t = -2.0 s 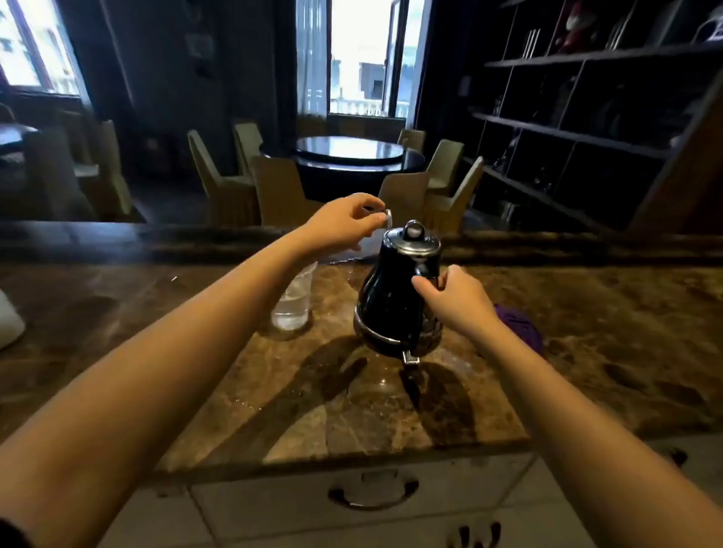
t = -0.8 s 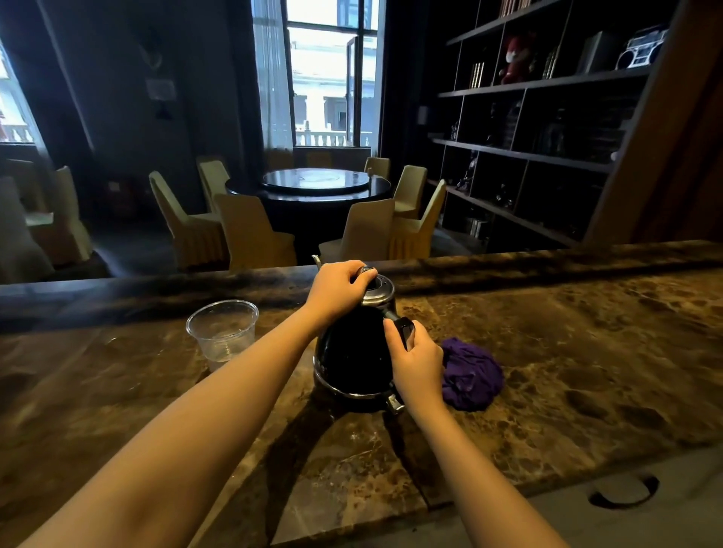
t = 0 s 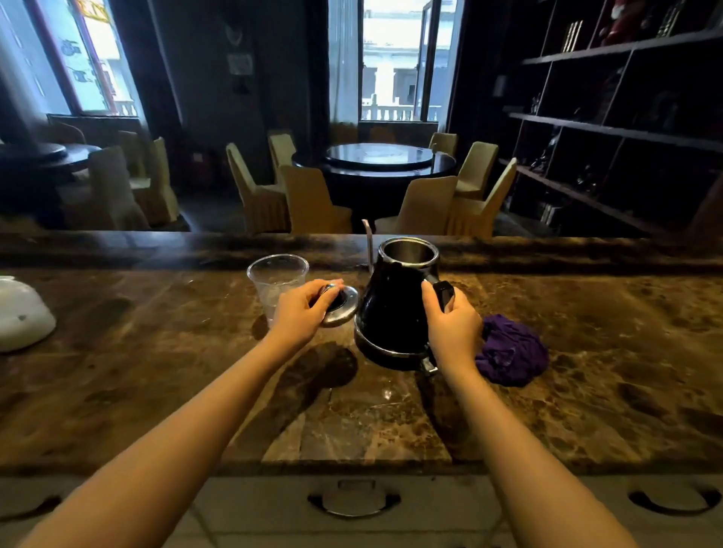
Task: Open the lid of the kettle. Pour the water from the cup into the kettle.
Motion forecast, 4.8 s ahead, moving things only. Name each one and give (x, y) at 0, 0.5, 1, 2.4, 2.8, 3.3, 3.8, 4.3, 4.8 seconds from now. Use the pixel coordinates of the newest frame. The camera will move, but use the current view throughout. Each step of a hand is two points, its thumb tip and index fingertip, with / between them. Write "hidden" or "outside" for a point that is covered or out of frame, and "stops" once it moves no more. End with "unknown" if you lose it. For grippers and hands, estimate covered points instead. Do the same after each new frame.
black gooseneck kettle: (398, 305) (398, 305) (398, 275) (387, 295) stops
round metal kettle lid: (337, 304) (294, 369) (288, 369) stops
clear plastic cup: (279, 284) (279, 284) (278, 291) (357, 206) (375, 204) (378, 202) (380, 200) (379, 202) (380, 194)
left hand: (335, 289)/(342, 283) (296, 359)/(298, 346) (281, 303)/(247, 271) (369, 235)/(369, 180) (379, 235)/(389, 177) (379, 232)/(394, 170) (381, 233)/(399, 169) (381, 234)/(406, 177) (384, 219)/(416, 177)
right hand: (428, 283)/(435, 310) (428, 279)/(439, 304) (433, 245)/(443, 271) (419, 281)/(423, 305) (419, 285)/(430, 312) (419, 283)/(420, 307) stops

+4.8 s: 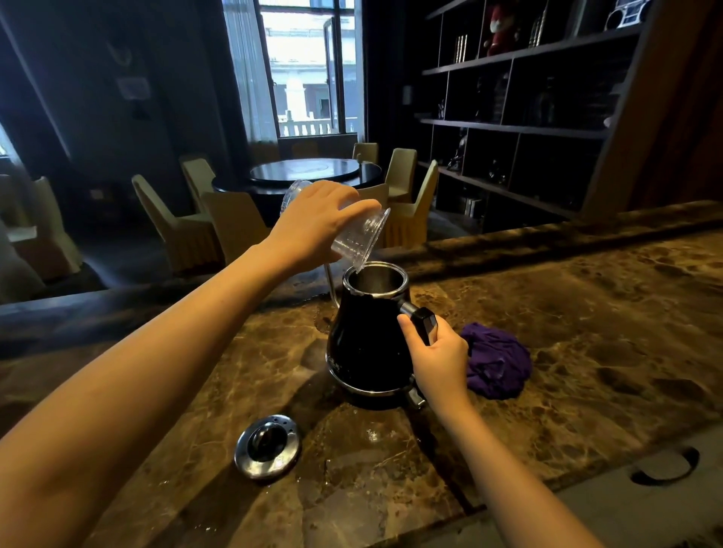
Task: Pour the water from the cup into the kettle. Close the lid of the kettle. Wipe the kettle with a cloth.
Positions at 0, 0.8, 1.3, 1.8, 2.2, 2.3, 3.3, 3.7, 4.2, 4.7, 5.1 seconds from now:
black gooseneck kettle: (371, 333) (369, 334) (364, 343) (370, 336) (371, 339) (371, 340) (370, 327) (374, 329) (394, 330) (379, 338) (383, 339)
round metal kettle lid: (267, 446) (267, 446) (267, 446) (272, 388) (366, 264) (380, 272) (382, 275) stops
clear plastic cup: (342, 224) (283, 317) (283, 330) stops
purple cloth: (495, 359) (495, 359) (495, 359) (495, 359) (495, 359) (495, 359) (495, 359) (495, 359) (485, 342) (409, 313) (428, 372)
left hand: (347, 248)/(375, 199) (296, 329)/(264, 289) (258, 377)/(244, 361) (265, 370)/(273, 358) (367, 242)/(367, 242) (383, 250)/(383, 251) (389, 262)/(399, 257) (343, 255)/(354, 243) (377, 308)/(386, 329) (347, 308)/(359, 341) (348, 312)/(361, 350)
right hand: (401, 316)/(415, 343) (403, 318)/(420, 347) (397, 323)/(405, 346) (403, 316)/(414, 342) (404, 317)/(417, 343) (403, 316)/(416, 343) (374, 323)/(384, 341) (431, 334)/(427, 326) (465, 359)/(474, 327) (388, 315)/(403, 281) (424, 335)/(426, 313)

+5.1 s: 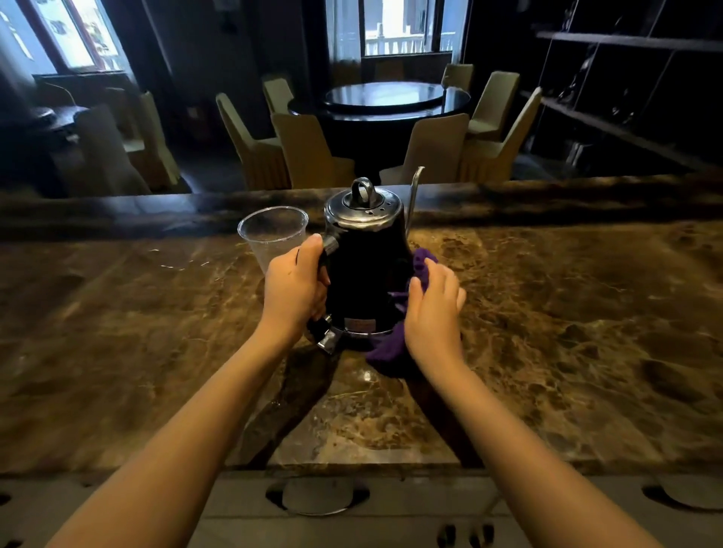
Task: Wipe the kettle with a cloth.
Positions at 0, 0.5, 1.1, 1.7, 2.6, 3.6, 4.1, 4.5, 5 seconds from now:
black gooseneck kettle: (365, 275) (369, 275) (382, 285) (381, 285) (414, 285) stops
round metal kettle lid: (363, 205) (363, 205) (363, 205) (400, 212) (425, 215) (433, 215) stops
purple cloth: (407, 319) (420, 304) (464, 331) (386, 319) (512, 302) (481, 281) (449, 298) (442, 314) (429, 287)
left hand: (317, 236)/(326, 279) (318, 233)/(327, 279) (333, 196)/(329, 167) (390, 191)/(400, 199) (435, 201)/(447, 192) (456, 206)/(453, 201) (459, 207)/(458, 212) (461, 206)/(458, 218) (443, 203)/(452, 202)
right hand: (414, 278)/(427, 255) (431, 264)/(423, 265) (493, 270)/(469, 270) (376, 285)/(408, 248) (507, 260)/(512, 255) (449, 279)/(473, 248) (443, 279)/(467, 231) (405, 323)/(432, 274) (393, 317)/(393, 276)

